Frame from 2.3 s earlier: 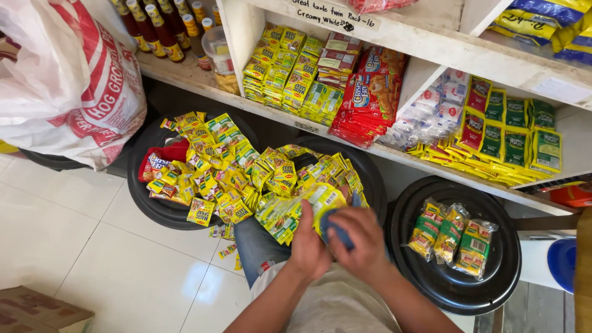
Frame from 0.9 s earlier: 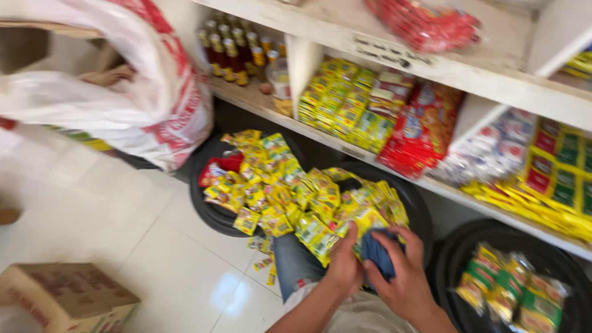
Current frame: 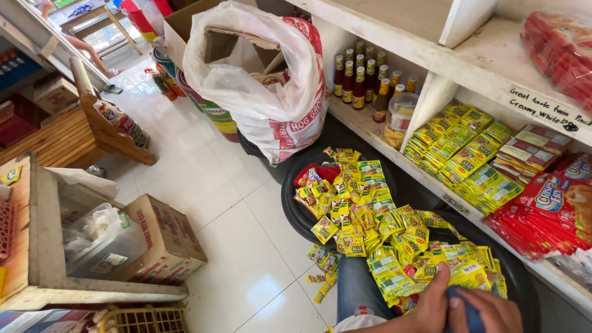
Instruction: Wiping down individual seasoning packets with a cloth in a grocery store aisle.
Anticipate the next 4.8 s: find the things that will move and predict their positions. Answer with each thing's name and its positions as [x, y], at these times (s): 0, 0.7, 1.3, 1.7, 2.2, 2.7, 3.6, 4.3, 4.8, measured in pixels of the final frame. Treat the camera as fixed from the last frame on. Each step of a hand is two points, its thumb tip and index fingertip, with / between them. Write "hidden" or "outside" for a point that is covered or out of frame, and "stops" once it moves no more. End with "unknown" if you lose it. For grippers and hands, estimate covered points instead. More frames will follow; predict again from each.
blue cloth: [465, 310] [479, 285] [447, 324] [449, 323] outside outside stops
yellow-green Knorr sachet strip: [449, 275] [435, 292] [434, 279] [433, 285] outside [381, 326] [407, 310] [427, 301] [435, 301]
left hand: [441, 264]/[477, 267] [442, 297]/[450, 292] [434, 278]/[464, 289] [428, 278]/[472, 300] outside outside [394, 294]/[402, 270] [424, 324]/[439, 314] [439, 332]/[445, 325]
right hand: [452, 303]/[461, 294] [478, 275]/[485, 270] [445, 313]/[453, 304] [450, 311]/[457, 304] outside outside outside/[423, 329] outside/[459, 330] outside

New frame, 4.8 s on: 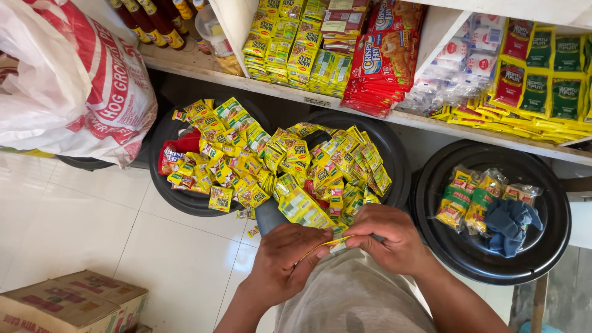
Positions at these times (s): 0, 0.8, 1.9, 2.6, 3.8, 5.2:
yellow-green Knorr sachet strip: [314, 224] [291, 172] [334, 188] [319, 178] [329, 178] [339, 141]
left hand: [327, 251]/[329, 241] [257, 149]/[310, 134] [300, 151]/[332, 140] [325, 172]/[329, 159] [320, 204]/[332, 174] [322, 143]/[321, 143]
right hand: [345, 244]/[348, 240] [337, 225]/[328, 199] [348, 179]/[339, 151] [357, 166]/[351, 137] [350, 151]/[336, 156] [347, 138]/[366, 124]

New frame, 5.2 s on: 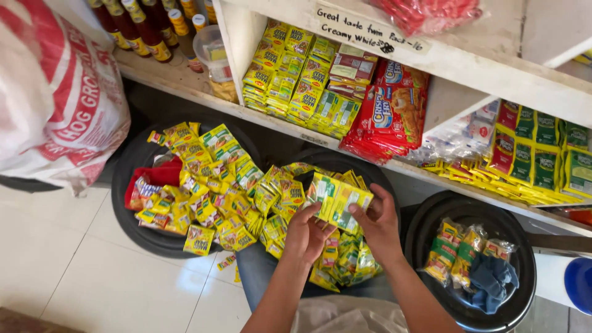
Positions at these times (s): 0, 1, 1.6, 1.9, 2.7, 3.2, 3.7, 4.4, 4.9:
yellow-green Knorr sachet strip: [339, 202] [335, 108] [340, 112] [340, 105] [338, 105] [339, 103] [334, 98] [337, 96] [332, 96]
left hand: [320, 203]/[318, 200] [327, 109]/[322, 110] [326, 117]/[316, 126] [326, 109]/[320, 120] [324, 107]/[336, 84] [325, 113]/[333, 87] [313, 107]/[315, 78] [313, 107]/[315, 80] [308, 111]/[308, 78]
right hand: [350, 203]/[367, 186] [352, 122]/[344, 130] [351, 117]/[347, 127] [361, 119]/[348, 124] [338, 134]/[353, 95] [335, 133]/[350, 96] [333, 132]/[339, 97] [326, 128]/[321, 88] [373, 239]/[372, 223]

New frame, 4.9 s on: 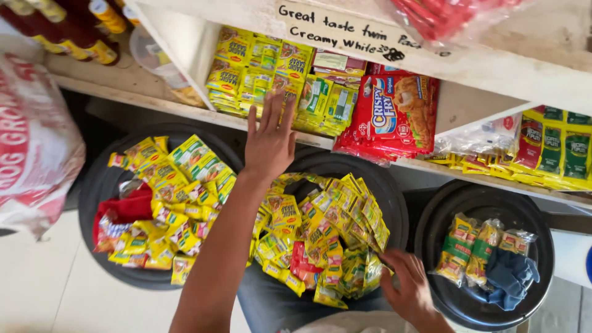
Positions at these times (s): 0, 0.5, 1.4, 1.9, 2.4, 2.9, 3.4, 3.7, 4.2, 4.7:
long yellow seasoning sachet strip: [361, 208] [361, 208] [361, 208] [361, 208] [361, 208] [332, 205] [333, 216] [339, 208] [333, 198] [333, 205]
yellow Magic Sarap sachet strip: [281, 213] [281, 213] [281, 213] [281, 213] [281, 213] [281, 213] [281, 213] [281, 213] [281, 213] [282, 240]
left hand: [294, 134]/[288, 97] outside/[281, 313] outside/[282, 319] outside/[281, 319] outside/[279, 318] outside/[279, 320] [278, 330]/[279, 316] [261, 283]/[234, 271] [262, 249]/[218, 223] [304, 262]/[303, 250]
right hand: [384, 272]/[382, 255] [390, 298]/[389, 295] [394, 296]/[392, 293] [392, 293]/[391, 291] [375, 243]/[385, 228] [339, 204]/[337, 198] [332, 218]/[330, 210] [342, 206]/[334, 203] [363, 214]/[340, 197] [379, 210]/[358, 197]

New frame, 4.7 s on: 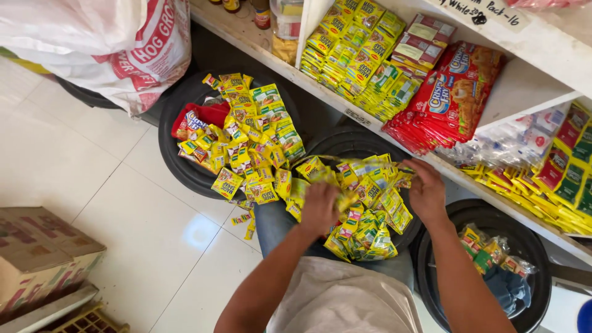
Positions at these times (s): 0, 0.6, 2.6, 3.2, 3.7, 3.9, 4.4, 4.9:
blue cloth: [509, 290] [509, 290] [509, 290] [509, 290] [509, 290] [509, 290] [509, 290] [509, 304]
long yellow seasoning sachet strip: [377, 168] [360, 162] [444, 198] [351, 266] [305, 239] [293, 240] [400, 272] [415, 275]
yellow Magic Sarap sachet strip: [324, 180] [337, 194] stops
left hand: [335, 205]/[339, 193] [306, 168]/[295, 143] [326, 145]/[275, 114] [272, 205]/[297, 194] unknown
right hand: [418, 179]/[405, 159] [403, 165]/[379, 156] outside [407, 303]/[404, 270] [409, 229]/[420, 227] [416, 232]/[424, 234] [536, 321]/[555, 325] [508, 307]/[523, 303]

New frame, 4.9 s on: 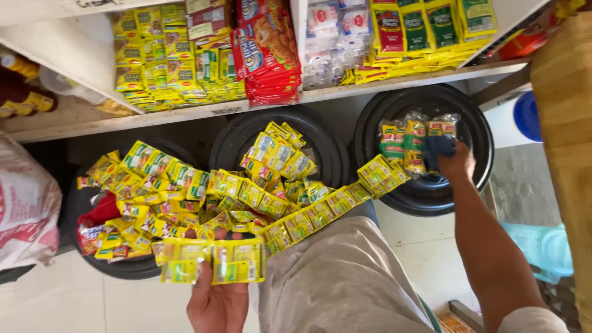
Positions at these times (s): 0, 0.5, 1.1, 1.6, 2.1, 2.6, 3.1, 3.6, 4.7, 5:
blue cloth: [439, 151] [291, 215] [205, 272] [212, 256] [219, 219] [182, 293] [195, 215] [196, 260] [265, 258] [296, 259]
long yellow seasoning sachet strip: [296, 227] [257, 235] [310, 215] [316, 221] [302, 234] [300, 241] [276, 251] [301, 246] [197, 245] [244, 266]
left hand: [204, 267]/[191, 232] [213, 247]/[239, 206] [214, 239]/[253, 219] [226, 244]/[253, 208] [210, 250]/[225, 198] [183, 262]/[169, 206] [207, 245]/[207, 196] [144, 247]/[142, 189] [93, 247]/[68, 207] [189, 224]/[210, 171]
right hand: [440, 154]/[449, 141] [314, 223]/[306, 184] [226, 286]/[218, 255] [219, 240]/[214, 231] [221, 208]/[221, 200] [220, 292]/[200, 254] [205, 202]/[200, 181] [210, 249]/[198, 223] [265, 239]/[256, 223] [285, 251]/[266, 234]

